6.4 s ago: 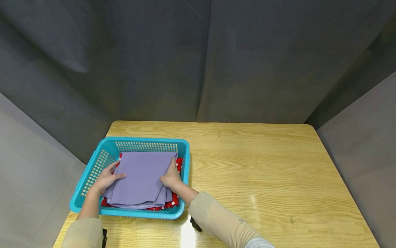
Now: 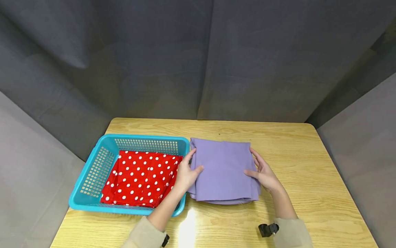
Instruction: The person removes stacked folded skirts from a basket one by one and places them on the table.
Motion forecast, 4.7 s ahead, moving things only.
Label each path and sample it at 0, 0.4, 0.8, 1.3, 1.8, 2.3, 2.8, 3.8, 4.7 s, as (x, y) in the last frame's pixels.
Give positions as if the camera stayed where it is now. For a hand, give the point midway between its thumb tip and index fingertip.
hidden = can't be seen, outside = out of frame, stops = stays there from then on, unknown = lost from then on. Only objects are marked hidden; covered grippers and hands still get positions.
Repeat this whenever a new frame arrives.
folded purple skirt: (223, 171) (226, 174) (229, 175) (229, 177) (227, 179) (224, 180) stops
left hand: (205, 156) (208, 158) (211, 160) (210, 163) (206, 166) stops
right hand: (251, 159) (253, 161) (254, 163) (254, 166) (252, 167) (250, 168) (249, 169) stops

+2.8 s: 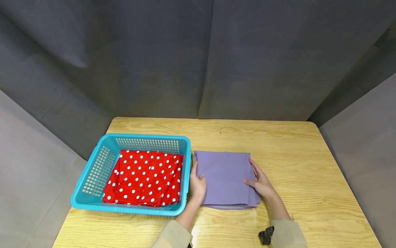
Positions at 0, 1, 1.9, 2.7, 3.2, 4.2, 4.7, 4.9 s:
left hand: (204, 167) (206, 167) (206, 168) (215, 168) (218, 163) (194, 155) (180, 153) (174, 152)
right hand: (251, 168) (251, 169) (252, 171) (253, 169) (251, 167) (230, 162) (219, 161) (216, 159)

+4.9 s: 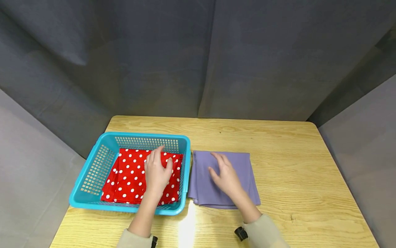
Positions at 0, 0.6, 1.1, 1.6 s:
left hand: (174, 152) (158, 152) (142, 153) (133, 154)
right hand: (215, 159) (204, 156) (196, 155) (188, 157)

